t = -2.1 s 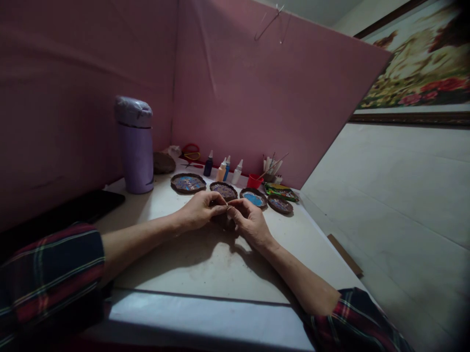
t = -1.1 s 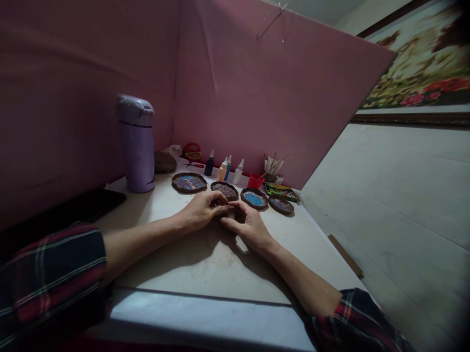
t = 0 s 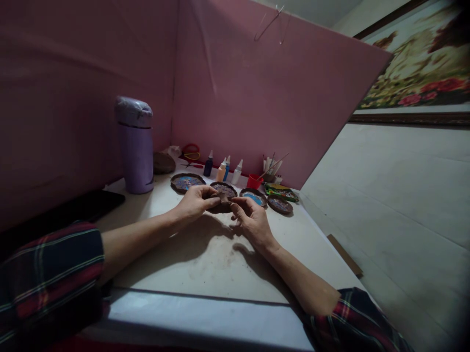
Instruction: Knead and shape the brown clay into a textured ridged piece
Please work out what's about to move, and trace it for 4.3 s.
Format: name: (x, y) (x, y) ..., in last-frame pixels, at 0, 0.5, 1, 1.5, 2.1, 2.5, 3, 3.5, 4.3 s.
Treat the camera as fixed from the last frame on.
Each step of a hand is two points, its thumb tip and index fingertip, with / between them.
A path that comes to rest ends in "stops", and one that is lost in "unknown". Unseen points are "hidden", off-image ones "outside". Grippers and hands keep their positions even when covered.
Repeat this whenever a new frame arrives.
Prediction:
left hand: (225, 200)/(223, 199) (229, 208)/(228, 207) (229, 208)/(229, 208) (229, 208)/(229, 207) (225, 212)/(226, 211) (225, 214)/(225, 212) (226, 215)/(225, 213) (226, 215)/(226, 212) (228, 211)/(225, 205)
right hand: (232, 204)/(232, 201) (226, 212)/(227, 204) (226, 211)/(227, 203) (225, 212)/(226, 203) (223, 217)/(224, 207) (223, 218)/(223, 208) (224, 220)/(222, 208) (225, 220)/(222, 207) (228, 210)/(228, 203)

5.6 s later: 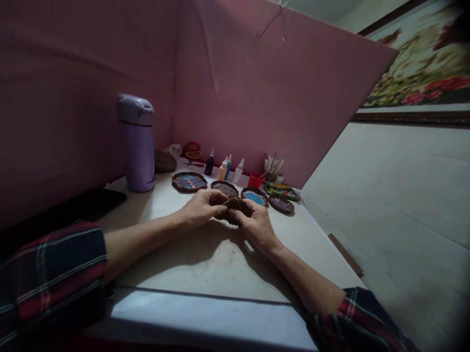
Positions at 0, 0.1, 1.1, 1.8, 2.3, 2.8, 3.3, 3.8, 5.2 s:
brown clay piece: (233, 207) (233, 209) (227, 213) (226, 214) (226, 216) (228, 208) (229, 210) (228, 210) (223, 217)
left hand: (229, 210)/(231, 205) (230, 210)/(232, 206) (230, 211)/(230, 208) (229, 209)/(229, 206) (231, 205)/(231, 205) (227, 201)/(228, 201) (228, 207)/(228, 206) stops

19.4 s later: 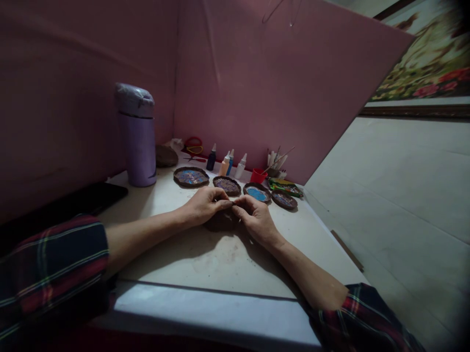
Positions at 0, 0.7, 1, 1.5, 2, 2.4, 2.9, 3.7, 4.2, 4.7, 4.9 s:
brown clay piece: (228, 213) (230, 211) (231, 207) (234, 204) (234, 201) (234, 206) (235, 203) (235, 205) (233, 210) stops

